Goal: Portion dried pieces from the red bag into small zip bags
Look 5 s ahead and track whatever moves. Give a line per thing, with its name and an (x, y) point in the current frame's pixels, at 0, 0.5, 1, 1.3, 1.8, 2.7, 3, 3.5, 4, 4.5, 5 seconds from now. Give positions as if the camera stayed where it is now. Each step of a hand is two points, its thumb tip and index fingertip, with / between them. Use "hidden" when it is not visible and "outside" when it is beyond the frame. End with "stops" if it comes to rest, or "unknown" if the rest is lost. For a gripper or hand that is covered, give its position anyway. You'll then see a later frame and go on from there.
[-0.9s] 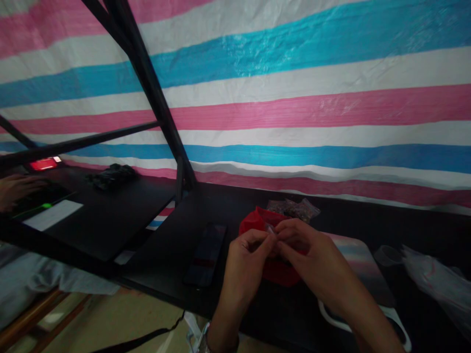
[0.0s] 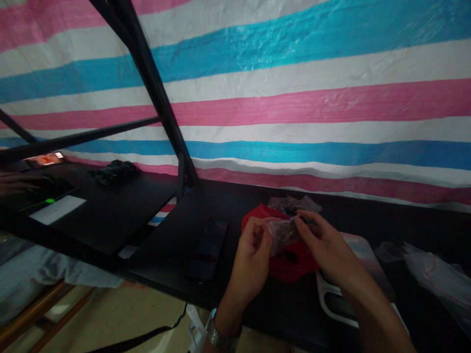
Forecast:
small clear zip bag: (282, 232) (283, 228) (285, 228) (280, 229) (275, 227) (311, 213) hidden hidden hidden hidden hidden
small clear zip bag: (309, 205) (309, 205) (309, 205) (309, 205) (309, 205) (309, 205) (309, 205) (309, 205) (303, 205) (279, 191) (296, 261)
left hand: (277, 225)/(274, 232) (249, 233)/(247, 214) (252, 228)/(259, 218) (259, 231)/(266, 224) (264, 225)/(270, 225) (261, 228)/(266, 225) (251, 226)/(257, 224) (252, 227)/(258, 225) (244, 227)/(251, 221) (256, 219)/(259, 218) (302, 253)/(300, 249)
right hand: (292, 219)/(290, 214) (300, 220)/(296, 215) (296, 214)/(293, 212) (289, 214)/(287, 213) (285, 224)/(282, 214) (332, 211)/(332, 206) unknown

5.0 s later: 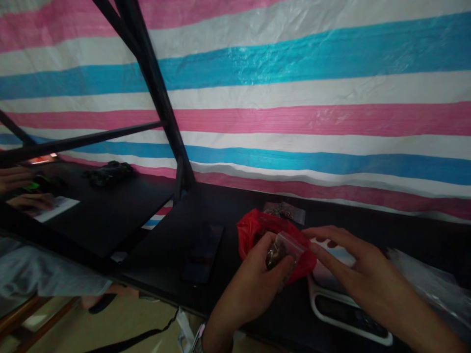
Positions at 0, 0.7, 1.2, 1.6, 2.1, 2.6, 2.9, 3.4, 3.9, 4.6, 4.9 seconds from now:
red plastic bag of dried pieces: (266, 230) (266, 230) (266, 230) (266, 230) (266, 230) (266, 230) (277, 256) (274, 251) stops
small clear zip bag: (284, 252) (290, 254) (305, 240) (290, 240) (278, 239) (285, 236) (286, 231) (271, 230) (267, 230) (270, 225) (269, 221)
left hand: (294, 256)/(293, 252) (300, 265)/(290, 255) (296, 245)/(296, 259) (290, 242)/(285, 257) (276, 246)/(275, 256) (274, 238)/(278, 244) (257, 233)/(262, 233) (255, 235)/(261, 225) (256, 234)/(263, 233) stops
right hand: (305, 242)/(298, 237) (298, 257)/(294, 265) (298, 253)/(298, 261) (284, 256)/(286, 265) (281, 247)/(283, 258) (289, 221)/(284, 217) (292, 222)/(294, 219) (278, 225)/(278, 216) (283, 226)/(278, 206) (287, 222)/(285, 204) (280, 221)/(280, 204)

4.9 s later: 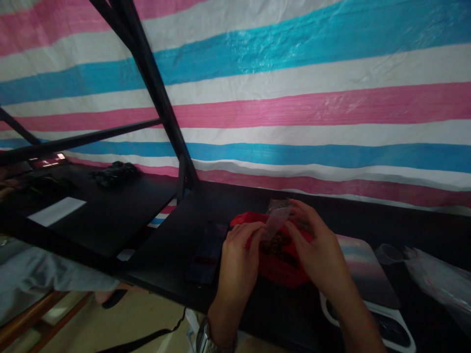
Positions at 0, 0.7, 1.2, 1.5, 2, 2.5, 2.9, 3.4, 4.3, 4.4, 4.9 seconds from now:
small clear zip bag: (276, 222) (270, 216) (278, 220) (338, 235) (439, 260) hidden hidden hidden hidden hidden hidden
small clear zip bag: (301, 209) (301, 209) (301, 209) (301, 209) (301, 209) (300, 208) (301, 200) (270, 227) (293, 240) (293, 241) (289, 243)
left hand: (259, 229)/(269, 228) (256, 229)/(264, 226) (260, 229)/(267, 226) (247, 225)/(253, 222) (247, 222)/(248, 215) (230, 223)/(234, 217) (235, 220)/(242, 221) (270, 227)/(260, 211) (270, 230)/(271, 233) (289, 236)/(289, 253) (286, 236)/(290, 253)
right hand: (286, 219)/(286, 201) (281, 223)/(278, 203) (289, 220)/(283, 216) unknown

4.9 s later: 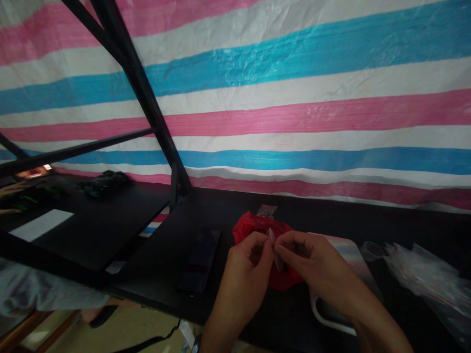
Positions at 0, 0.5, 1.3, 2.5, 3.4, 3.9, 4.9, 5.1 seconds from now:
red plastic bag of dried pieces: (263, 230) (263, 230) (270, 256) stops
small clear zip bag: (274, 246) (278, 235) (264, 235) (267, 232) (264, 225) (266, 227) (264, 221) (271, 228)
left hand: (275, 240)/(278, 256) (270, 241)/(274, 250) (241, 236)/(245, 227) (251, 234)/(259, 230) (250, 232)/(256, 229) (252, 233)/(257, 228) (250, 238)/(254, 233) (252, 239)/(258, 236)
right hand: (274, 246)/(273, 258) (288, 223)/(285, 225) (273, 225)/(269, 222) (278, 217)/(276, 214) (277, 229)/(272, 228) (276, 233)/(269, 232) stops

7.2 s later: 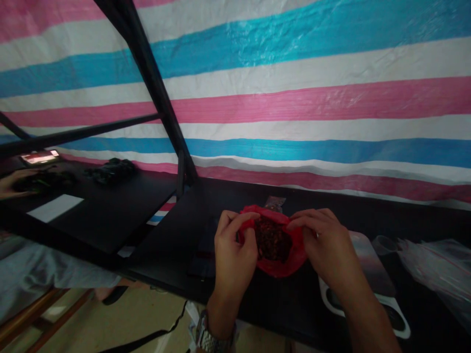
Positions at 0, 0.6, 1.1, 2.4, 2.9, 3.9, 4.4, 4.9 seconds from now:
red plastic bag of dried pieces: (274, 241) (280, 239) (284, 239) (266, 248) (265, 247) (281, 246) stops
small clear zip bag: (274, 204) (274, 204) (274, 204) (272, 203) (269, 203) (278, 230) (278, 230) (277, 224)
left hand: (244, 226)/(260, 218) (253, 230)/(267, 219) (255, 236)/(266, 224) (236, 271)/(251, 253) (232, 275)/(249, 253) (285, 224)/(283, 245) (288, 230)/(281, 249) (273, 227)/(266, 244)
right hand: (305, 226)/(286, 231) (301, 218)/(294, 210) (315, 227)/(298, 222) (275, 217)/(275, 211) (276, 210)/(273, 207) (291, 236)/(285, 236) (286, 235)/(285, 247) (286, 213)/(281, 212)

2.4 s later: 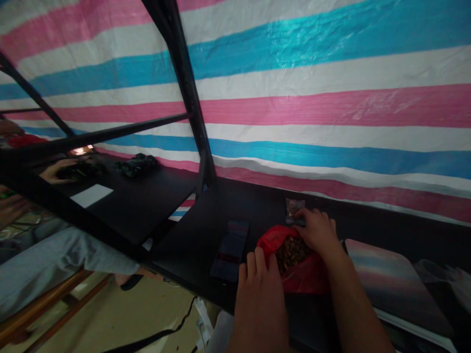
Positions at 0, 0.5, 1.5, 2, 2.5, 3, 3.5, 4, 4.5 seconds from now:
red plastic bag of dried pieces: (293, 258) (292, 257) (329, 263) (329, 263) (329, 263) (311, 264) (309, 263) (307, 263) (310, 261)
small clear zip bag: (295, 210) (292, 209) (315, 242) (312, 242) (311, 235) (309, 234) (301, 234) (306, 232) (316, 228)
left hand: (260, 278)/(273, 260) (257, 282)/(271, 259) (327, 237)/(322, 260) (327, 244)/(317, 262) (308, 238)/(301, 256) (272, 247)/(277, 230) (266, 229)/(270, 228) (266, 224)/(266, 222) (271, 222)/(266, 220)
right hand: (297, 225)/(297, 218) (299, 217)/(294, 213) (331, 250)/(323, 250) (324, 248)/(321, 261) (323, 224)/(312, 221) (326, 224)/(323, 218) (316, 223)/(308, 215) (324, 225)/(316, 213) (331, 224)/(325, 209)

